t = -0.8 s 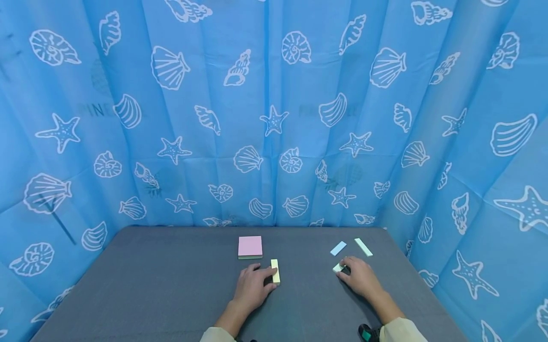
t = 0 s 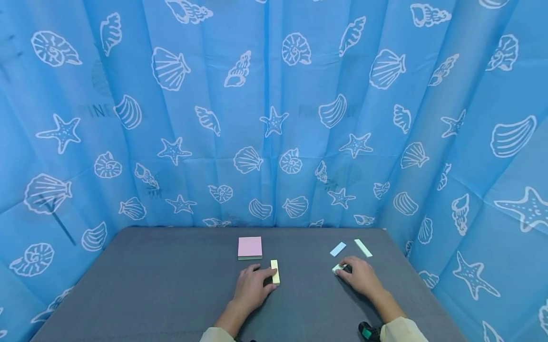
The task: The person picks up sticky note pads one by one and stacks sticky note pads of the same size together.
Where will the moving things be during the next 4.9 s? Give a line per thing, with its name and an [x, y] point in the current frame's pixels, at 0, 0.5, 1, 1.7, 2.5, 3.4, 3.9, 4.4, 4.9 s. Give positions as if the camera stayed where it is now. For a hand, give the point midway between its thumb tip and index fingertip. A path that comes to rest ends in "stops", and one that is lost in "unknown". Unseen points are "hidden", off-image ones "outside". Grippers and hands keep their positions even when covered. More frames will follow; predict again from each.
narrow light green sticky note pad: [341, 267] [341, 265] [341, 265] [338, 263] [320, 259] [287, 255] [278, 253] [277, 255] [275, 258]
right hand: [344, 270] [348, 265] [351, 264] [347, 261] [326, 252] [294, 250] [286, 248] [284, 250] [282, 253]

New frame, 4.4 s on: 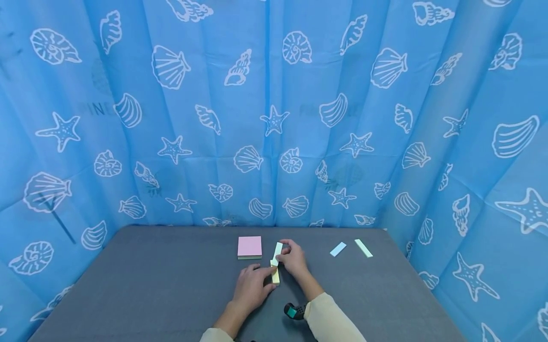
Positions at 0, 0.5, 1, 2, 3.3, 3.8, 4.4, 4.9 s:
narrow light green sticky note pad: [277, 255] [275, 258] [275, 265] [275, 270] stops
right hand: [284, 250] [282, 253] [280, 259] [281, 262] [307, 261] [325, 256] [337, 255] [335, 259]

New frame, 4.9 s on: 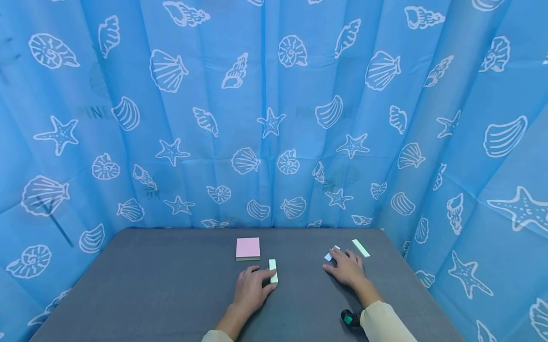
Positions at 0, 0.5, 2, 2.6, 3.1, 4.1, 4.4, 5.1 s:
narrow light blue sticky note pad: [332, 253] [326, 260] [325, 261] [325, 262] [325, 261] [317, 256] [305, 252] [282, 251]
right hand: [333, 259] [327, 267] [330, 266] [333, 258] [332, 257] [322, 251] [310, 247] [290, 246]

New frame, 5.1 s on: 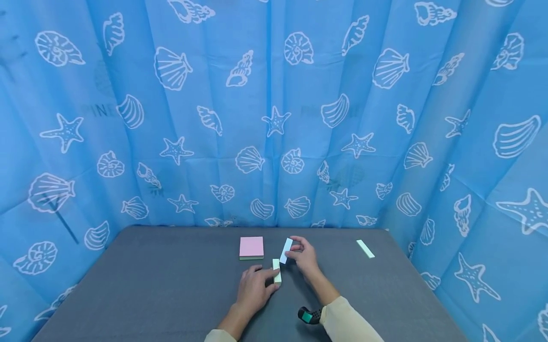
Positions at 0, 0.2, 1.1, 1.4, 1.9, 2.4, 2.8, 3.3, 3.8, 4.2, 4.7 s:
narrow light blue sticky note pad: [286, 251] [281, 252] [278, 257] [277, 259] [276, 268] stops
right hand: [293, 246] [289, 247] [284, 251] [284, 254] [283, 259] [282, 261] [286, 259] [310, 262] [339, 255] [359, 255] [366, 258]

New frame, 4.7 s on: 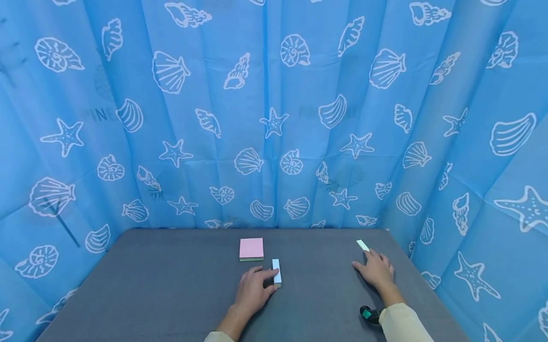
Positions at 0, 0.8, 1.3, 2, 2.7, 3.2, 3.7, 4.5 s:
narrow light green sticky note pad: [366, 248] [353, 253] [340, 259] [327, 262] [321, 263] stops
right hand: [366, 258] [357, 264] [346, 270] [329, 274] [324, 267] stops

